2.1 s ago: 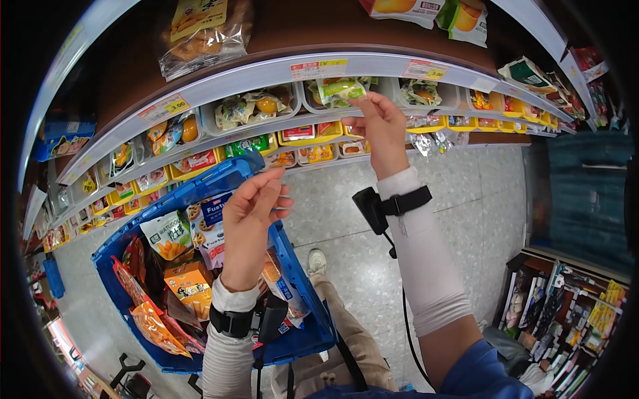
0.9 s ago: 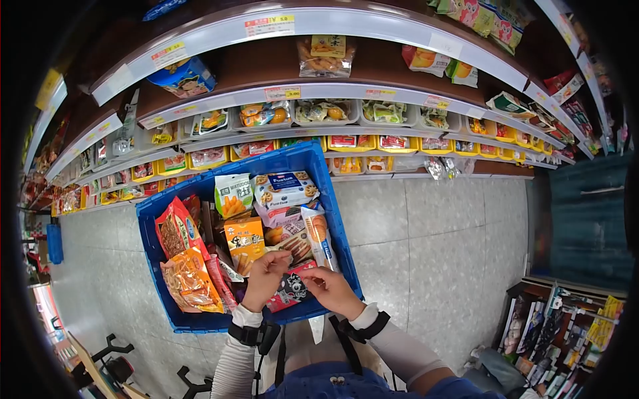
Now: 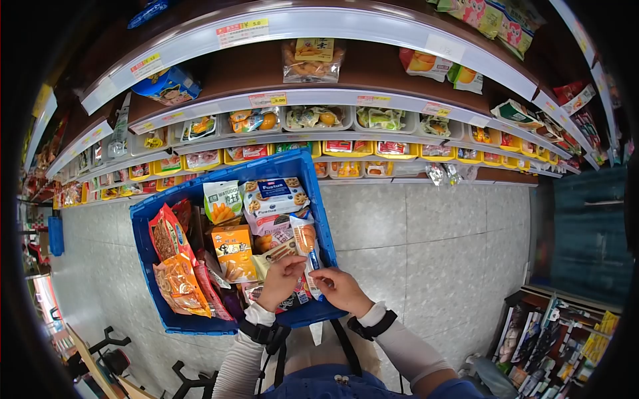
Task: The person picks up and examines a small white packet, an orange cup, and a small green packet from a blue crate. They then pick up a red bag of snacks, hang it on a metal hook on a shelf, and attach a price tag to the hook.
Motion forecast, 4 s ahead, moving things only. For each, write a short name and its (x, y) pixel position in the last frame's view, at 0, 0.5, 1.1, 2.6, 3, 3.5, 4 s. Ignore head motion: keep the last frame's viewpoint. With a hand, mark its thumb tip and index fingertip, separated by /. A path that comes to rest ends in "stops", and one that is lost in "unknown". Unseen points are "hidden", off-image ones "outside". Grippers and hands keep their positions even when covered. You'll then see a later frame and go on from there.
small pale green and white packet: hidden hidden (451, 136) (434, 129) (459, 165) (421, 209) (416, 200)
left hand: (302, 267)/(305, 261) (313, 263)/(315, 256) (328, 285)/(332, 277) (414, 218)/(412, 212) (420, 210)/(419, 201) (415, 210)/(412, 200) (410, 203)/(406, 197)
right hand: (317, 283)/(313, 274) (336, 271)/(331, 263) (371, 293)/(366, 285) (441, 130)/(442, 127) (467, 165)/(464, 164) (436, 205)/(427, 202) (430, 205)/(428, 194)

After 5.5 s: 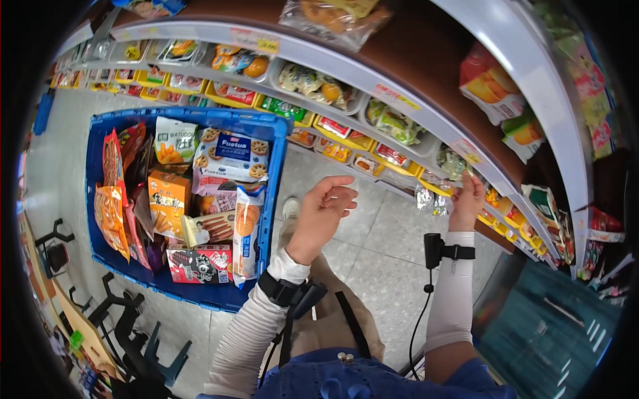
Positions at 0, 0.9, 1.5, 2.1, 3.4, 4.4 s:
clear plastic bin of snack packets: (315, 88) (315, 88) (314, 78) (304, 80) (313, 85) (310, 93)
left hand: (347, 194)/(350, 182) (309, 189)/(314, 179) (294, 194)/(296, 180) (288, 207)/(291, 193) (277, 205)/(283, 193) (272, 184)/(277, 172)
right hand: (467, 174)/(467, 175) (342, 152)/(343, 135) (324, 99)/(334, 94) (315, 101)/(320, 105) (333, 113)/(327, 120) (293, 103)/(293, 88)

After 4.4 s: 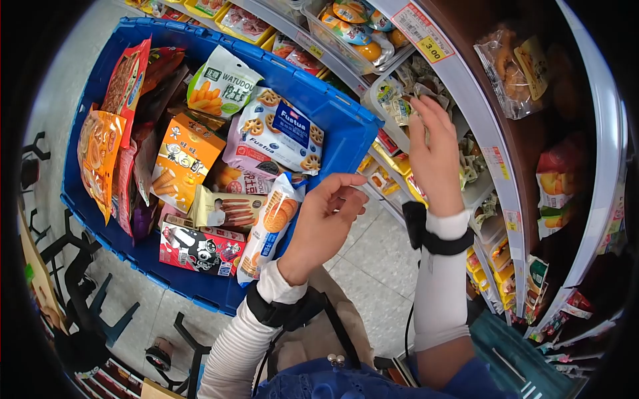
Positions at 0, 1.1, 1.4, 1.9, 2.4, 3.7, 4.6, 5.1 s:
clear plastic bin of snack packets: (407, 100) (407, 100) (407, 100) (407, 100) (407, 100) (407, 100) (414, 102) (420, 103)
small white snack packet: hidden (419, 130) (398, 160) (426, 207) (434, 222) (412, 98) (407, 95) (407, 95)
left hand: (362, 196)/(366, 182) (355, 196)/(358, 183) (392, 165)/(394, 155) (432, 228)/(435, 190) (439, 235)/(449, 208) (378, 202)/(380, 187) (359, 201)/(365, 189) (357, 205)/(362, 191)
right hand: (416, 120)/(417, 102) (416, 133)/(426, 102) (400, 228)/(413, 188) (467, 219)/(455, 201) (468, 231)/(464, 222) (442, 112)/(436, 108) (425, 136)/(412, 131) (426, 130)/(412, 124)

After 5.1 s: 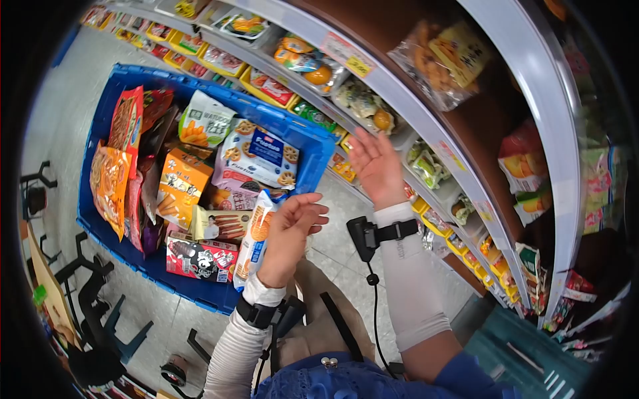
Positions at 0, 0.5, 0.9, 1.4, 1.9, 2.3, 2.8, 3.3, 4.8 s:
left hand: (314, 210)/(319, 198) (348, 236)/(352, 225) (370, 275)/(376, 264) (331, 306)/(337, 292) (137, 278)/(145, 266) (157, 296)/(163, 285) (138, 276)/(145, 268) (104, 225)/(111, 215) (111, 215)/(116, 201)
right hand: (381, 136)/(368, 133) (385, 236)/(380, 225) (398, 277)/(394, 266) (384, 308)/(382, 297) (269, 343)/(268, 329) (272, 342)/(273, 328) (250, 328)/(254, 314) (185, 313)/(191, 300) (157, 304)/(165, 290)

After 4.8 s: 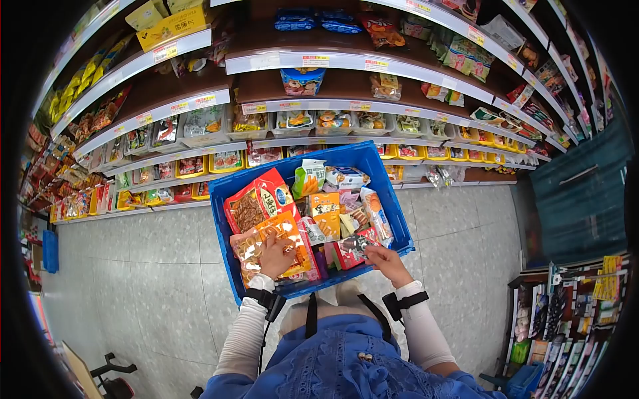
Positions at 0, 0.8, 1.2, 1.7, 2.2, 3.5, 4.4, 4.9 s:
left hand: (294, 253)/(290, 244) (296, 253)/(292, 245) (295, 256)/(292, 247) (298, 257)/(296, 249) (296, 255)/(290, 244) (292, 263)/(288, 253) (275, 263)/(272, 257) (277, 264)/(272, 255)
right hand: (370, 254)/(366, 248) (369, 258)/(366, 253) (368, 261)/(364, 255) (365, 262)/(362, 255) (361, 261)/(358, 254) (367, 274)/(361, 266) (354, 275)/(350, 268) (345, 277)/(342, 269)

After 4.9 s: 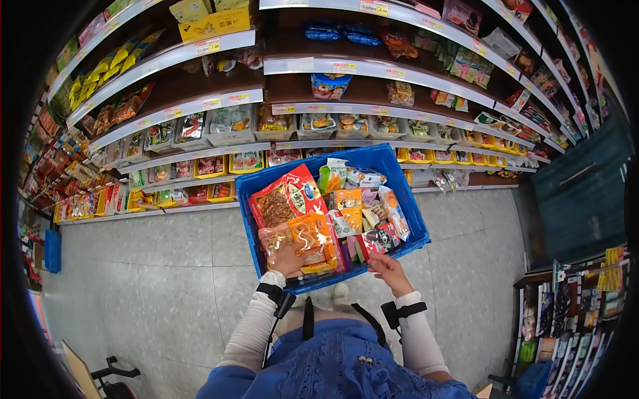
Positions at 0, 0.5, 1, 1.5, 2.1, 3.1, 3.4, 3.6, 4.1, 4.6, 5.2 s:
orange snack bag with clear window: (296, 243) (296, 243) (296, 243) (296, 243) (296, 243) (296, 239) (295, 238) (296, 236) (296, 238) (296, 241) (303, 267)
left hand: (307, 253)/(301, 246) (305, 254)/(301, 248) (307, 256)/(303, 248) (307, 261)/(306, 254) (304, 255)/(301, 247) (302, 261)/(299, 252) (289, 245)/(286, 239) (286, 248)/(289, 242) (278, 243)/(284, 240) (283, 232)/(279, 213) (282, 272)/(279, 270)
right hand: (374, 262)/(370, 256) (364, 258)/(360, 252) (362, 258)/(359, 253) (364, 263)/(361, 257) (362, 267)/(360, 260) (353, 265)/(352, 257) (345, 254)/(345, 246) (329, 252)/(330, 240) (319, 250)/(320, 245) (313, 258)/(313, 250) (347, 259)/(346, 240)

